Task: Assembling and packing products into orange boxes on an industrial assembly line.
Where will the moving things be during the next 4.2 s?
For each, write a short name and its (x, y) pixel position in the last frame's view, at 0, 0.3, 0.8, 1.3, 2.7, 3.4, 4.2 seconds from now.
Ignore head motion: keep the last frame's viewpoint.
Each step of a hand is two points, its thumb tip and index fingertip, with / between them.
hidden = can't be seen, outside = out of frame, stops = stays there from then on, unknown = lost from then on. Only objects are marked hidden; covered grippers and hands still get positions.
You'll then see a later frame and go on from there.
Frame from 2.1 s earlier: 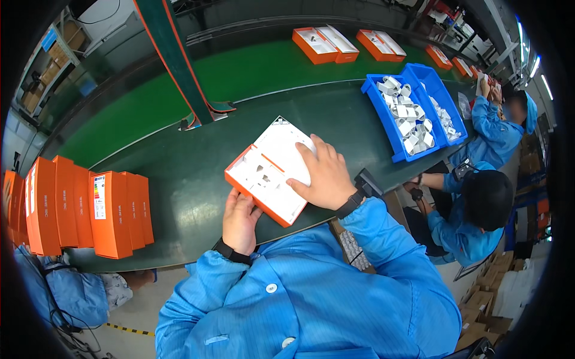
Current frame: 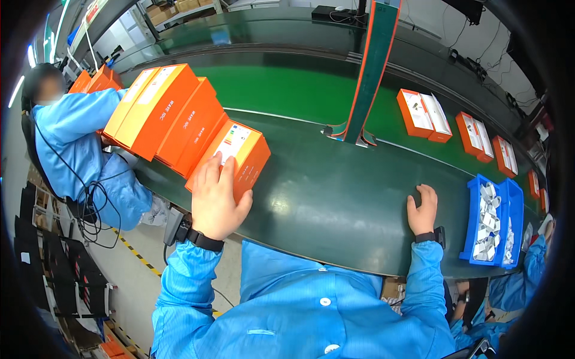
orange box lid: (235, 157) (235, 157) (355, 227) (343, 241) (377, 227) (418, 216) (418, 216)
orange box base with white tray: (226, 153) (229, 153) (342, 221) hidden (339, 220) (350, 223) (380, 218)
white paper insert: hidden hidden hidden hidden (367, 208) (378, 225) (425, 207)
left hand: (240, 189)/(228, 157) (238, 175)/(220, 143) (332, 265)/(321, 206) (324, 259)/(333, 221) (321, 246)/(324, 203) (330, 228)/(343, 210) (352, 206)/(359, 201)
right hand: (412, 199)/(419, 188) (413, 197)/(419, 187) (367, 261)/(381, 211) (341, 273)/(363, 213) (380, 243)/(401, 196) (360, 244)/(377, 213) (406, 236)/(418, 214)

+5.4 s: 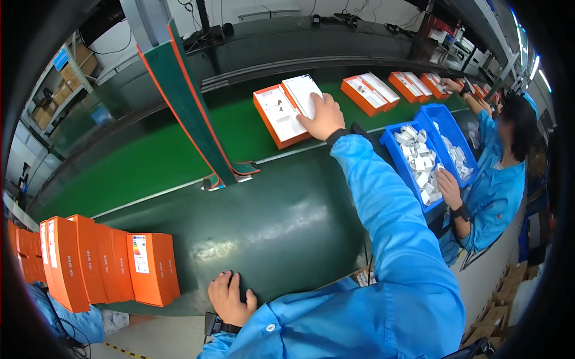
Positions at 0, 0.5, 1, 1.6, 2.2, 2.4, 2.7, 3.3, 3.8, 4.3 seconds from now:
orange box lid: (307, 106) (298, 102) (318, 114) stops
white paper insert: (304, 94) (294, 94) (317, 107) stops
orange box lid: (154, 268) (154, 268) (154, 268) (157, 256) (278, 288) (280, 293) (280, 293) (267, 290) (310, 254) (325, 218)
orange box base with white tray: (142, 265) (142, 265) (142, 265) (150, 259) (255, 301) (255, 299) (257, 298) (244, 291) (235, 286) (239, 286)
left hand: (248, 294)/(236, 278) (253, 294)/(239, 278) (214, 291)/(208, 281) (170, 269)/(142, 252) (288, 315)/(238, 281) (277, 320)/(238, 279) (269, 315)/(248, 277) (270, 312)/(249, 265) (232, 305)/(219, 267) (220, 294)/(233, 267)
right hand: (302, 118)/(315, 96) (294, 107)/(307, 85) (330, 210)/(329, 195) (332, 217)/(332, 205) (290, 321)/(275, 265) (288, 315)/(274, 264) (286, 314)/(276, 259) (276, 303)/(270, 251) (307, 265)/(315, 211) (307, 243)/(314, 207)

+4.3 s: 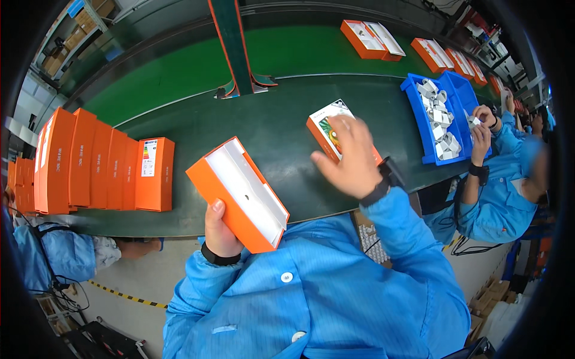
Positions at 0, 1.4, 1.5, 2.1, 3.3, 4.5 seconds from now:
orange box lid: (340, 136) (342, 138) (342, 138) (334, 46) (362, 45) (362, 45)
orange box base with white tray: (237, 196) (310, 163) (311, 163) (304, 59) (335, 43) (335, 43)
white paper insert: (246, 190) (336, 130) (337, 130) (331, 40) (360, 37) (360, 37)
orange box lid: (157, 174) (157, 174) (157, 174) (157, 174) (153, 165) (283, 194)
left hand: (215, 201)/(234, 177) (291, 159)/(282, 147) (292, 159)/(283, 147) (237, 219)/(229, 203) (175, 188)/(156, 172) (269, 228)/(250, 170)
right hand: (318, 161)/(330, 122) (336, 164)/(352, 129) (336, 163)/(353, 129) (326, 58)/(343, 36) (341, 144)/(341, 126) (284, 222)/(278, 155)

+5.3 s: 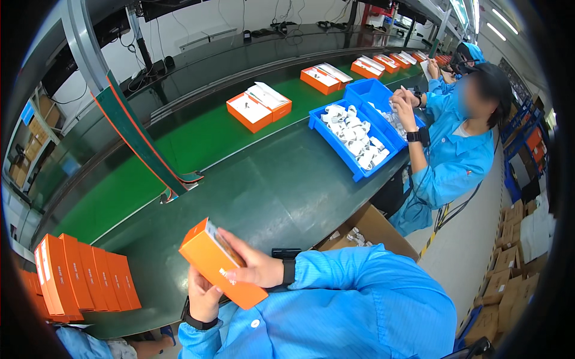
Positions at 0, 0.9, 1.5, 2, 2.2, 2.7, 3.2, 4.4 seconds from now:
orange box lid: (225, 264) (272, 196) (272, 196) (272, 196) (270, 193) (255, 156) (227, 116) (188, 142)
orange box base with white tray: hidden (209, 260) (228, 243) (243, 222) (240, 214) (220, 173) (200, 125) (165, 152)
white paper insert: hidden (213, 252) (241, 225) (252, 184) (245, 181) (230, 144) (214, 107) (185, 135)
closed orange box: (57, 275) (57, 275) (57, 275) (57, 275) (57, 275) (57, 275) (57, 275) (72, 273)
left hand: (225, 286)/(210, 254) (188, 270)/(199, 246) (207, 258)/(221, 239) (224, 234)/(228, 223) (233, 232)/(230, 223) (218, 283)/(201, 266) (215, 295)/(201, 283) (106, 313)/(72, 290)
right hand: (226, 275)/(220, 229) (252, 226)/(254, 190) (259, 240)/(248, 224) (285, 209)/(278, 192) (279, 219)/(278, 191) (267, 181)/(270, 148) (227, 126)/(239, 108) (251, 240)/(245, 233)

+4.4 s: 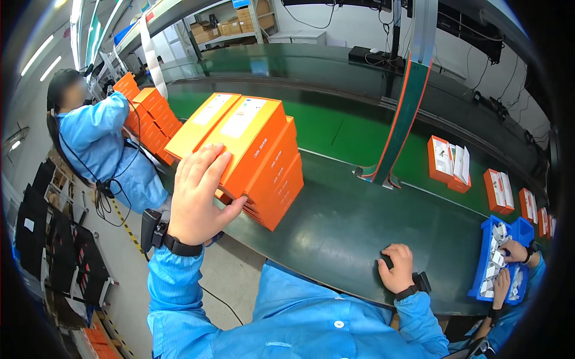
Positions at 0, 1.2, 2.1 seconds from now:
closed orange box: (243, 144) (392, 257) (364, 254)
left hand: (231, 199)/(227, 154) (358, 292)/(366, 260) (348, 269)/(355, 242)
right hand: (382, 263)/(385, 255) (395, 286)/(395, 248) (373, 268)/(383, 241)

